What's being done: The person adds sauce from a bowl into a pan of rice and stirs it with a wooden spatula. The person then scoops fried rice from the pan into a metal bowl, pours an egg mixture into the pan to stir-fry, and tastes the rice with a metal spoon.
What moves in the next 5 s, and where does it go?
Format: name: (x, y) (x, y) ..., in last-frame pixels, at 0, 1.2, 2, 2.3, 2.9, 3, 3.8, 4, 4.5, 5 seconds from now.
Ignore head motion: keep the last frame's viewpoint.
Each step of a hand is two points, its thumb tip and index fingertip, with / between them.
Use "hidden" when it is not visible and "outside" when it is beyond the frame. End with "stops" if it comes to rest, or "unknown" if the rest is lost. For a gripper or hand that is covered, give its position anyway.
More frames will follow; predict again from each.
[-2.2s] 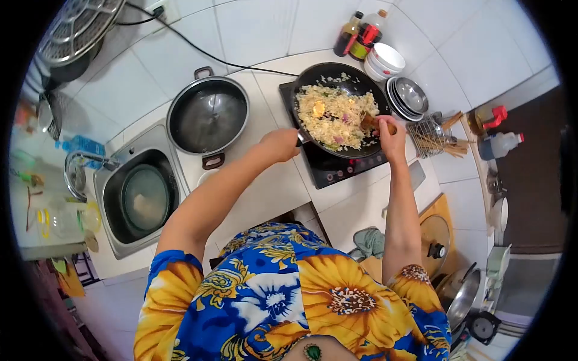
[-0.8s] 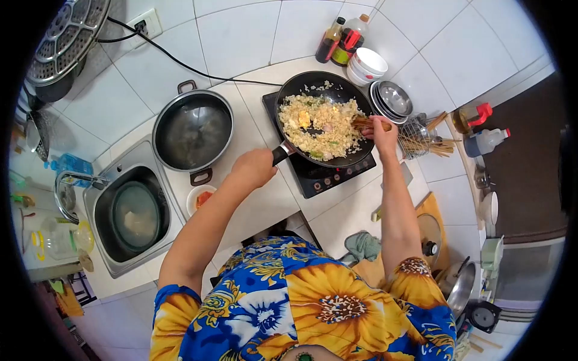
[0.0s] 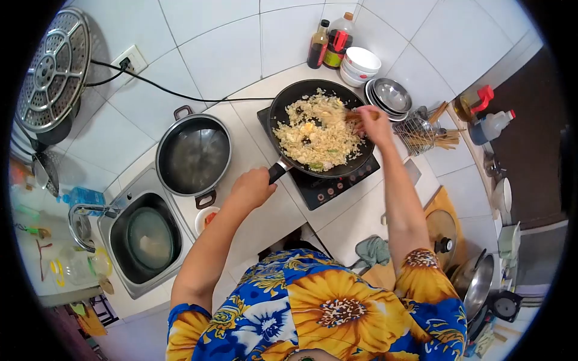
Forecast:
wooden spatula: (355, 116) (350, 105) (302, 118) (361, 114) (369, 141) (340, 141) (350, 122) (329, 132) (361, 113) (342, 135)
right hand: (361, 110)/(356, 112) (353, 105)/(350, 104) (314, 119)/(308, 118) (367, 114)/(364, 113) (372, 134)/(368, 135) (344, 135)/(338, 138) (355, 124)/(351, 122) (336, 132)/(332, 130) (364, 112)/(361, 110) (348, 145)/(343, 142)

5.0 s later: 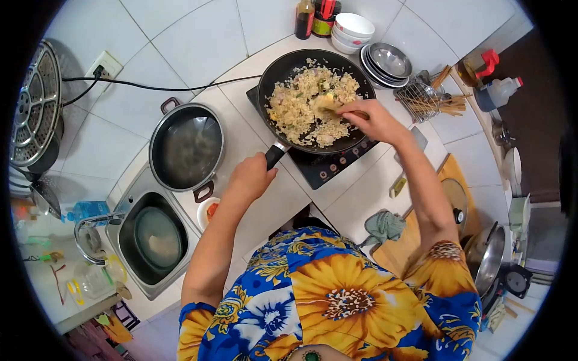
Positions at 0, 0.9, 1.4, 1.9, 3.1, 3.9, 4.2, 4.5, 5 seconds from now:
wooden spatula: (338, 108) (328, 110) (327, 139) (300, 116) (328, 85) (342, 86) (358, 88) (378, 115) (425, 113)
left hand: (273, 172)/(261, 166) (272, 170)/(260, 166) (270, 169)/(259, 165) (270, 168)/(259, 163) (269, 168)/(257, 163) (270, 168)/(257, 161) (272, 166)/(259, 159) (273, 164)/(260, 157) (276, 165)/(263, 153)
right hand: (346, 119)/(340, 115) (342, 120)/(333, 118) (350, 159)/(337, 156) (322, 131)/(304, 127) (335, 87)/(334, 84) (370, 91)/(363, 88) (395, 90)/(385, 87) (428, 92)/(418, 91) (440, 84)/(431, 91)

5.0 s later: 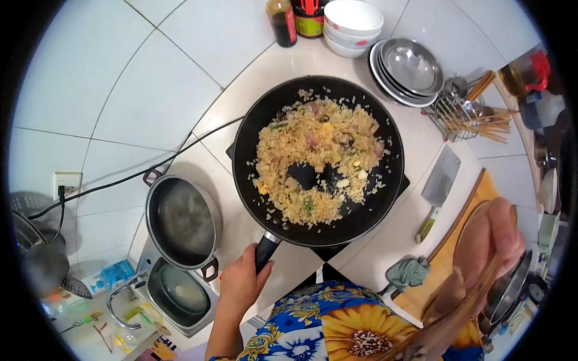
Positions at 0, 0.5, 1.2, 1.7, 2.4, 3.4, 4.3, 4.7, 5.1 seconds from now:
wooden spatula: (456, 316) (421, 142) (343, 181) (280, 216) (273, 209) (334, 139) (327, 182) (339, 179) (328, 188)
black frying pan: (318, 161) (318, 162) (311, 180) (312, 179) (314, 177) (315, 178) (314, 179) stops
right hand: (511, 237)/(493, 253) (450, 141)/(438, 137) (357, 182)/(348, 177) (288, 217)/(284, 211) (280, 208)/(275, 199) (349, 134)/(340, 131) (334, 186)/(328, 177) (351, 166)/(345, 168) (345, 168)/(340, 171)

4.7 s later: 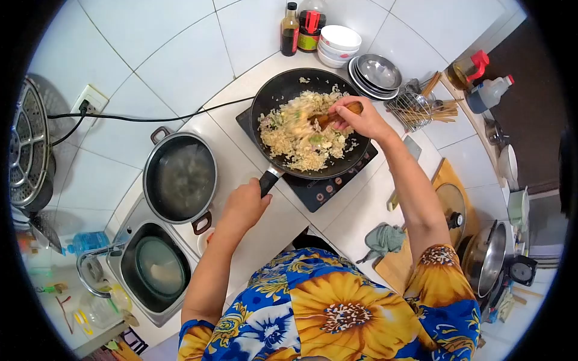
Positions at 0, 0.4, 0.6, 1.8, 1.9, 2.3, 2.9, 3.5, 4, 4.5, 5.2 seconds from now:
wooden spatula: (329, 117) (320, 128) (350, 115) (324, 134) (324, 130) (344, 127) (280, 155) (303, 129) (344, 99) (323, 141) (311, 127)
black frying pan: (311, 123) (311, 123) (310, 123) (308, 124) (308, 125) (307, 126) (290, 137) (306, 124) (310, 122) stops
right hand: (337, 107)/(333, 112) (333, 112)/(329, 117) (361, 101)/(358, 105) (334, 120)/(331, 122) (332, 114)/(330, 118) (354, 110)/(352, 114) (293, 156)/(288, 152) (314, 132)/(308, 127) (349, 105)/(345, 102) (333, 149)/(326, 144) (323, 130)/(318, 125)

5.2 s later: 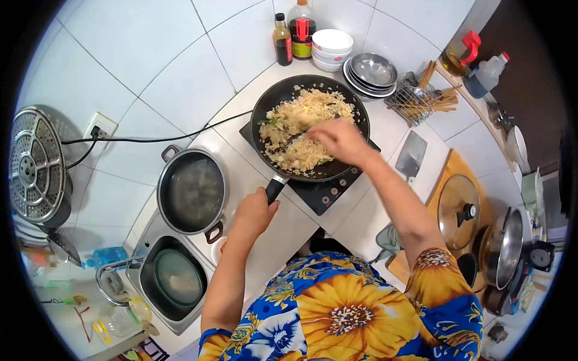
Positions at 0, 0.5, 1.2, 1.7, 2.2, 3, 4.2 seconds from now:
wooden spatula: (306, 134) (321, 112) (288, 125) (290, 124) (343, 90) (297, 104) (304, 146)
right hand: (317, 134)/(313, 130) (333, 113)/(326, 112) (292, 127)/(288, 125) (298, 125)/(294, 124) (347, 85)/(342, 85) (298, 101)/(294, 103) (313, 150)/(307, 147)

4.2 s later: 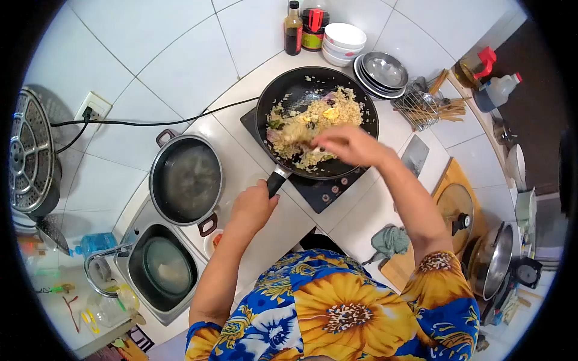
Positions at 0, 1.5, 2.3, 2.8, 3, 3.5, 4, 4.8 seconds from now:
wooden spatula: (312, 143) (314, 125) (359, 97) (342, 113) (342, 117) (331, 103) (345, 100) (346, 104)
right hand: (322, 148)/(316, 145) (320, 119)/(318, 116) (369, 95)/(364, 93) (353, 108)/(346, 109) (349, 112)/(344, 114) (336, 97)/(332, 99) (353, 95)/(349, 95) (351, 107)/(348, 103)

